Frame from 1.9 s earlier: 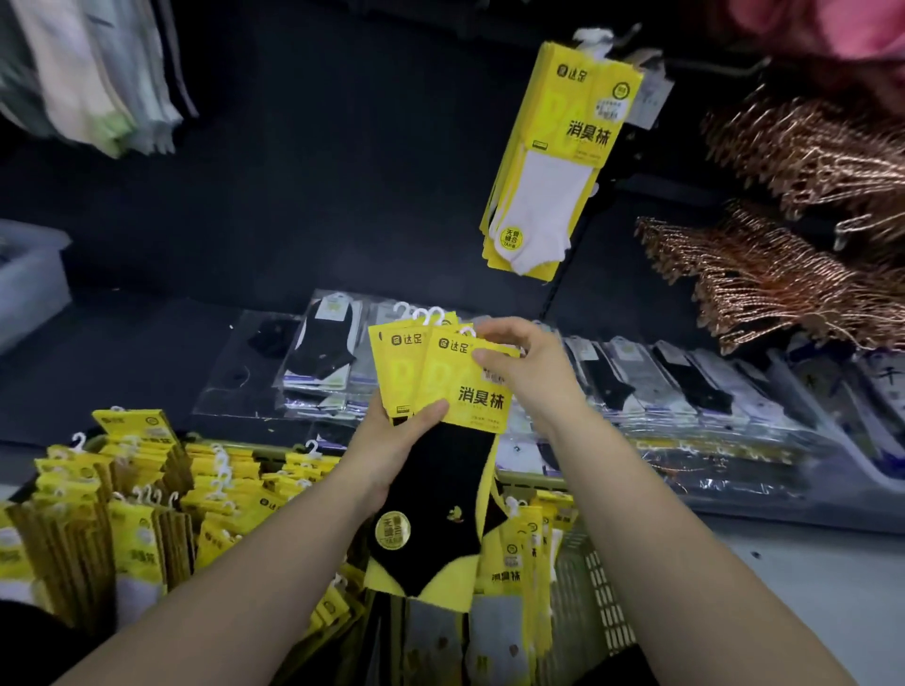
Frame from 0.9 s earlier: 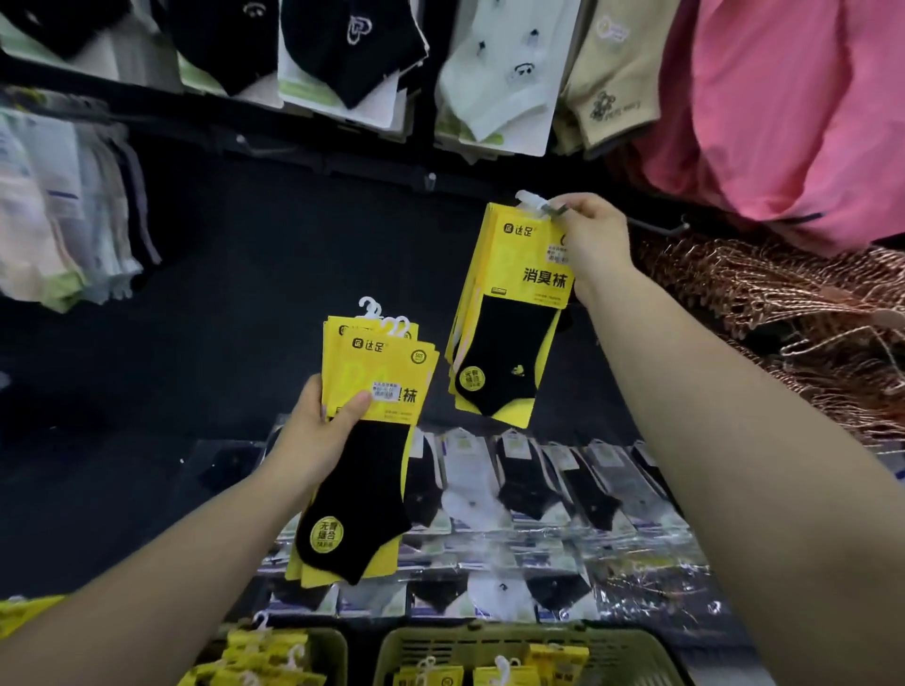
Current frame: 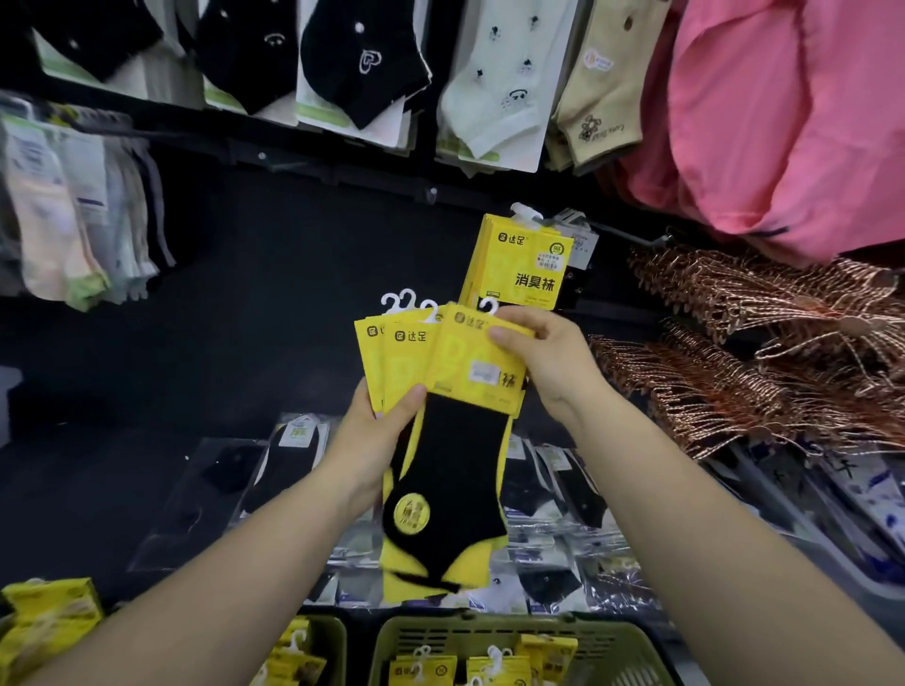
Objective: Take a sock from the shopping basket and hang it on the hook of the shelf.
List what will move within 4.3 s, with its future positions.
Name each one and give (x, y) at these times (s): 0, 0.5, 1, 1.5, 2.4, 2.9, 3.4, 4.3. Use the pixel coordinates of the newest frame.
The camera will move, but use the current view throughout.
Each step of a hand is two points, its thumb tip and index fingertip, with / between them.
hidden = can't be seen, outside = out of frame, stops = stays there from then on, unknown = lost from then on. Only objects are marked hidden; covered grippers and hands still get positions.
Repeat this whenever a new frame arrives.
black ankle socks on yellow card: (455, 446) (509, 327) (501, 294) (501, 294) hidden hidden hidden hidden
black ankle socks on yellow card: (404, 375) (387, 440) (423, 437) (526, 354) (525, 276) (525, 276) hidden hidden
lilac socks on yellow card: hidden hidden hidden (402, 422) (433, 423) (518, 359) (504, 329) (524, 283)
black ankle socks on yellow card: hidden hidden hidden hidden hidden (414, 427) (399, 426) (453, 434)
left hand: (422, 385)/(408, 368) (386, 370)/(370, 354) (423, 368)/(403, 350) (390, 361)/(389, 358) (429, 360)/(419, 351) (398, 370)/(398, 356) (386, 364)/(388, 352) (436, 374)/(428, 351)
right hand: (488, 329)/(491, 313) (539, 230)/(534, 228) (437, 326)/(466, 323) (577, 262)/(577, 263) (444, 317)/(477, 318) (570, 268)/(578, 261) (538, 249)/(571, 252) (488, 321)/(488, 323)

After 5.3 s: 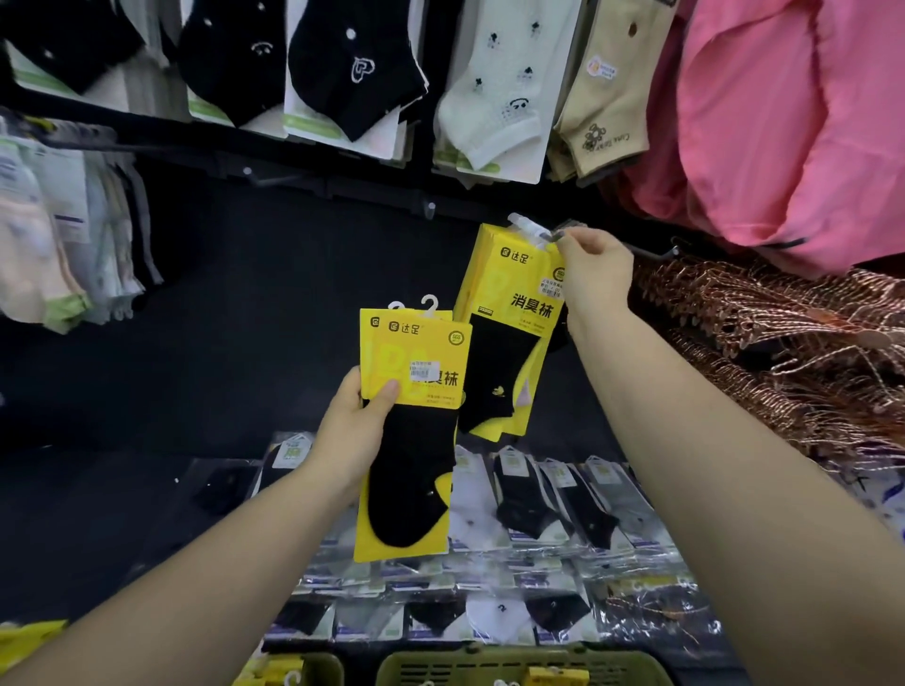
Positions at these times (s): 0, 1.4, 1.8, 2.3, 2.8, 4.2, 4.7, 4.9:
black ankle socks on yellow card: (509, 337) (467, 366) hidden hidden hidden hidden hidden hidden
black no-show socks on yellow card: (410, 436) (520, 352) (527, 274) (527, 274) hidden hidden hidden hidden
black ankle socks on yellow card: hidden (403, 429) (444, 428) (492, 406) (513, 341) (488, 341) stops
left hand: (394, 377)/(402, 363) (389, 383)/(402, 374) (431, 383)/(442, 369) (452, 400)/(456, 371) (413, 416)/(434, 402) (471, 469)/(488, 447) outside outside
right hand: (558, 234)/(555, 232) (548, 247)/(559, 241) (455, 307)/(473, 307) (527, 295)/(527, 286) (540, 230)/(542, 226) (504, 444)/(506, 411) outside outside

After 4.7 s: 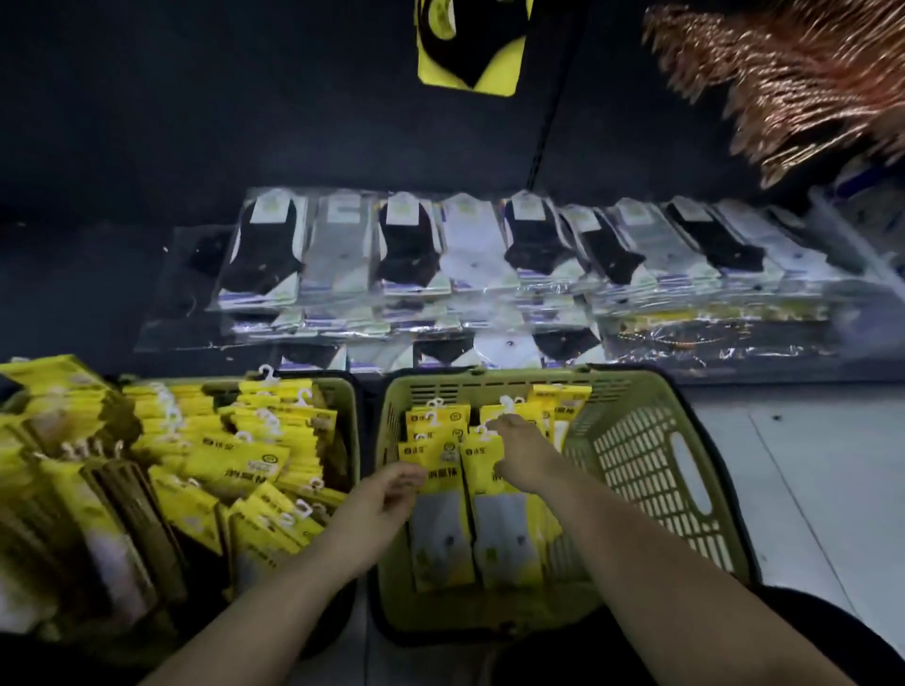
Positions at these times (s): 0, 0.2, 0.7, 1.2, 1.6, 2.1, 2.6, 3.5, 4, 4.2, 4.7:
gray socks on yellow card: (503, 512) (503, 512) (464, 483) (428, 474) (424, 447) (392, 463) (381, 454) (366, 447) (367, 430) (365, 429) (370, 439)
cream socks on yellow card: hidden hidden (518, 497) (505, 495) (481, 435) (438, 490) (432, 492) hidden hidden hidden hidden
lilac socks on yellow card: hidden hidden hidden hidden (512, 502) (512, 502) (507, 497) (427, 493) (419, 467) (418, 467) (424, 475)
lilac socks on yellow card: hidden hidden hidden hidden hidden hidden hidden (500, 524) (491, 512) (488, 514) (505, 500)
left hand: (411, 494)/(431, 477) (423, 495)/(440, 476) (444, 470)/(451, 458) (411, 461)/(414, 437) (419, 430)/(431, 438) (416, 492)/(412, 459) (402, 492)/(407, 464) (413, 460)/(392, 438) (401, 457)/(385, 431) stops
right hand: (500, 464)/(488, 421) (503, 466)/(497, 427) (501, 388)/(492, 398) (509, 463)/(511, 432) (503, 360)/(498, 349) (504, 451)/(526, 404) (505, 457)/(523, 432) (504, 382)/(506, 376) (495, 482)/(516, 462) (500, 483)/(522, 469) (507, 493)/(518, 483)

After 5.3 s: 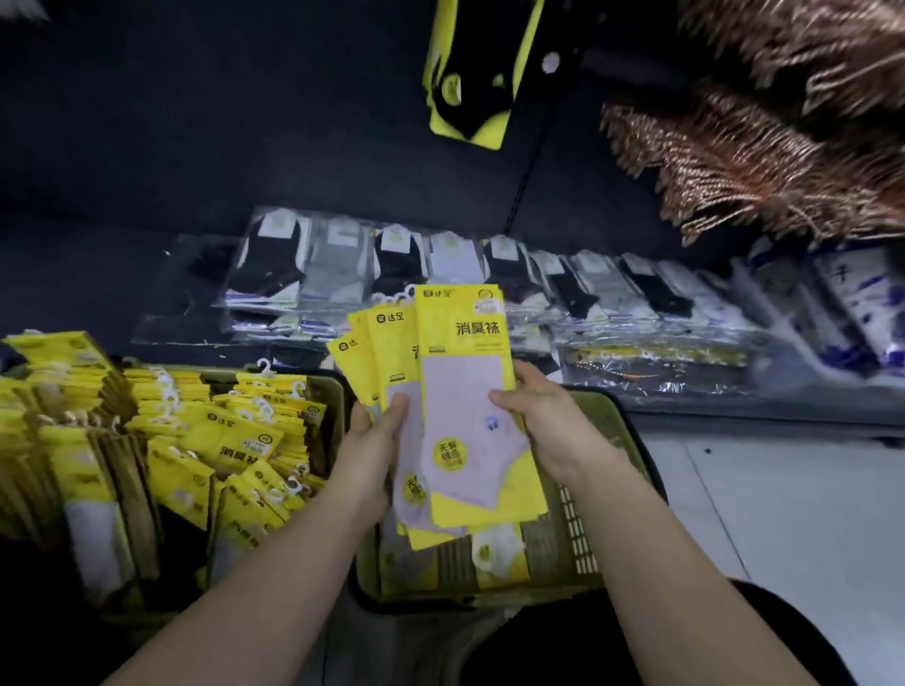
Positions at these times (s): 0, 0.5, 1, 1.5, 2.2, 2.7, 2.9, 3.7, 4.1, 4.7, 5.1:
gray socks on yellow card: (356, 375) (319, 313) (317, 252) (331, 128) (265, 55) (303, 50) (313, 44) (277, 67) (298, 44) (346, 84) (334, 88)
lilac socks on yellow card: (400, 424) (339, 347) (339, 274) (358, 129) (293, 53) (330, 44) (337, 38) (331, 125) (365, 107) (426, 145) (414, 174)
lilac socks on yellow card: (471, 406) (407, 380) (417, 327) (444, 194) (500, 1) outside outside outside hidden hidden hidden
gray socks on yellow card: hidden hidden (368, 200) (389, 49) (337, 79) (369, 1) outside outside outside stops
left hand: (400, 393)/(387, 386) (394, 368)/(367, 332) (404, 320)/(377, 289) (404, 183)/(389, 165) (337, 114)/(313, 94) (380, 114)/(355, 89) (387, 114)/(364, 85) (324, 105)/(318, 91) (351, 87)/(347, 68) (415, 125)/(391, 96) (416, 145)/(382, 106)
right hand: (487, 398)/(481, 366) (418, 229)/(455, 218) (452, 187)/(448, 177) (499, 39)/(503, 34) outside outside outside outside outside (450, 31)/outside (454, 68)/(485, 21)

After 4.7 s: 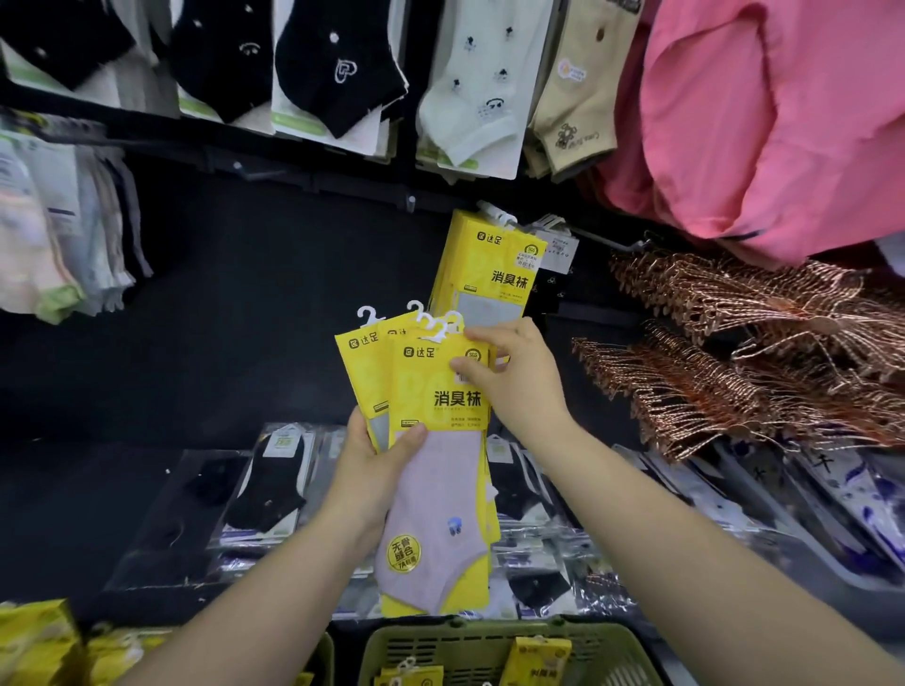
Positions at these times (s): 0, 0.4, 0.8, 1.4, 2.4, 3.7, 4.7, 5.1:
gray socks on yellow card: (368, 393) (357, 396) (372, 394) (381, 390) (388, 383) (350, 358) (336, 364) (349, 366)
white socks on yellow card: hidden hidden hidden hidden hidden hidden (395, 320) (414, 315)
lilac socks on yellow card: (436, 470) (426, 492) (439, 489) (436, 485) (443, 481) (497, 283) hidden hidden
black no-show socks on yellow card: hidden hidden (419, 382) (430, 382) (435, 374) (419, 431) (487, 333) (500, 295)
left hand: (423, 424)/(403, 395) (424, 439)/(395, 401) (427, 433)/(406, 399) (430, 434)/(406, 393) (439, 426)/(415, 388) (402, 388)/(400, 367) (373, 390)/(371, 376) (397, 394)/(390, 378)
right hand: (450, 358)/(463, 326) (454, 379)/(476, 349) (455, 363)/(486, 362) (486, 366)/(491, 382) (486, 378)/(481, 377) (432, 330)/(462, 319) (524, 257)/(542, 257) (426, 337)/(455, 328)

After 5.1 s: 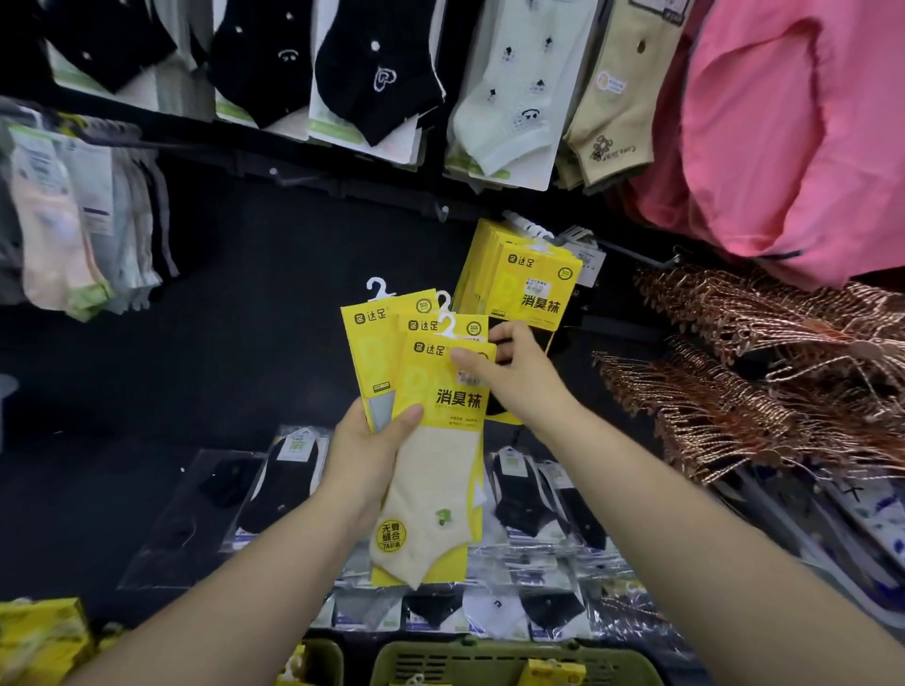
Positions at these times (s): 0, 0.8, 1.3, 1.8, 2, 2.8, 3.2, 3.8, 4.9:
gray socks on yellow card: (373, 375) (338, 386) (375, 375) (411, 424) (399, 434) (470, 430) (527, 364) (505, 335) (475, 400)
cream socks on yellow card: (431, 455) (523, 354) (502, 340) (502, 340) (502, 340) hidden hidden hidden hidden
white socks on yellow card: (441, 325) (403, 442) (436, 439) (528, 394) (533, 362) (531, 280) (531, 280) hidden hidden
left hand: (421, 405)/(414, 389) (372, 403)/(376, 392) (405, 398)/(411, 385) (396, 392)/(411, 391) (382, 400)/(396, 401) (453, 404)/(463, 401) (464, 416)/(473, 396) (465, 424)/(483, 411) outside
right hand: (453, 349)/(482, 340) (553, 247)/(546, 250) (517, 292)/(533, 295) (581, 280)/(577, 279) (574, 253)/(569, 251) (502, 320)/(498, 312) (591, 283)/(585, 279) (554, 275)/(576, 287) outside

